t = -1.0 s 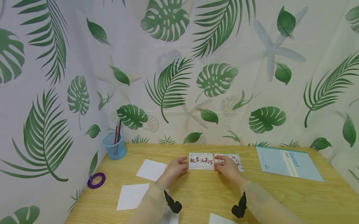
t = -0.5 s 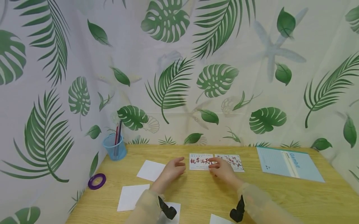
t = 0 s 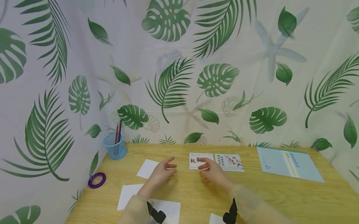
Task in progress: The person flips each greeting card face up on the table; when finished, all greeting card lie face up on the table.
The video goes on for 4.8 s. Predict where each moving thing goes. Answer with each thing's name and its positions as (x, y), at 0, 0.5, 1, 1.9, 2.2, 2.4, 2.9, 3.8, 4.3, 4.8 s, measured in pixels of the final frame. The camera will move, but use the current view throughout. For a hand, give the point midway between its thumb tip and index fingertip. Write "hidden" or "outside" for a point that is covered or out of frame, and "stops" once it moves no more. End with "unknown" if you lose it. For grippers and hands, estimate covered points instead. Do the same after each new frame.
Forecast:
left hand: (181, 159) (172, 162) (157, 161) (149, 163) (149, 164) (148, 164) (148, 163) (146, 164) (148, 165) (149, 165)
right hand: (202, 161) (192, 165) (186, 165) (177, 165) (173, 166) (173, 166) (169, 168) (167, 176) stops

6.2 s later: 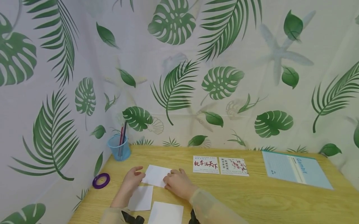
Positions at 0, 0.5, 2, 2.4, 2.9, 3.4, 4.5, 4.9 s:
greeting card with pink flowers: (156, 176) (157, 176) (158, 172) (160, 170) (163, 168) (165, 168) (170, 165) (173, 164)
left hand: (152, 166) (151, 166) (155, 167) (157, 165) (159, 163) (160, 161) (164, 159) (166, 158)
right hand: (172, 179) (172, 178) (174, 172) (176, 168) (181, 162) (183, 162) (189, 157) (191, 156)

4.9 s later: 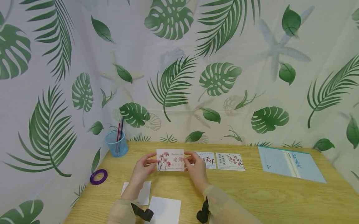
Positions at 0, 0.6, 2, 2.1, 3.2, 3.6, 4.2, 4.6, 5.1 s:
left hand: (164, 154) (166, 154) (170, 155) stops
right hand: (188, 152) (191, 152) (192, 158) stops

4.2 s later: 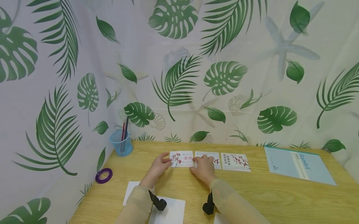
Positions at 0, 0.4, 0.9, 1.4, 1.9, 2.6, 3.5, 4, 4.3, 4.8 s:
left hand: (176, 154) (176, 154) (176, 154) (178, 154) (184, 157) (200, 169) (212, 181) (215, 185) (218, 188) (218, 191)
right hand: (196, 159) (196, 160) (196, 160) (200, 162) (204, 168) (222, 174) (243, 188) (238, 197) (237, 203) (237, 214)

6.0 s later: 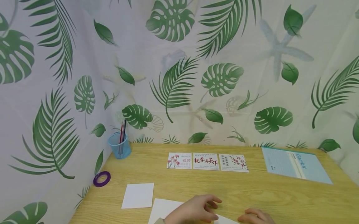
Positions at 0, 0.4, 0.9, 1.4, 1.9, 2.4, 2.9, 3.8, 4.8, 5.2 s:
greeting card with red calligraphy: (225, 220) (226, 221) (226, 221) (227, 220) (227, 220) (227, 218) (228, 216) (234, 213) (238, 206) (238, 200)
left hand: (222, 202) (222, 203) (222, 204) (222, 203) (222, 202) (218, 199) (221, 197) (220, 196) (223, 190) (223, 185)
right hand: (239, 216) (234, 219) (234, 218) (242, 221) outside outside (247, 222) (253, 206) (256, 196) (256, 187)

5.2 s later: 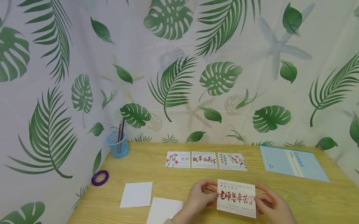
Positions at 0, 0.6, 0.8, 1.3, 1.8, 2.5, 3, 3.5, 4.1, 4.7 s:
greeting card with red calligraphy: (236, 198) (235, 192) (235, 191) (239, 190) (240, 188) (239, 187) (239, 185) stops
right hand: (254, 186) (253, 180) (252, 179) (255, 178) (256, 177) (254, 178) stops

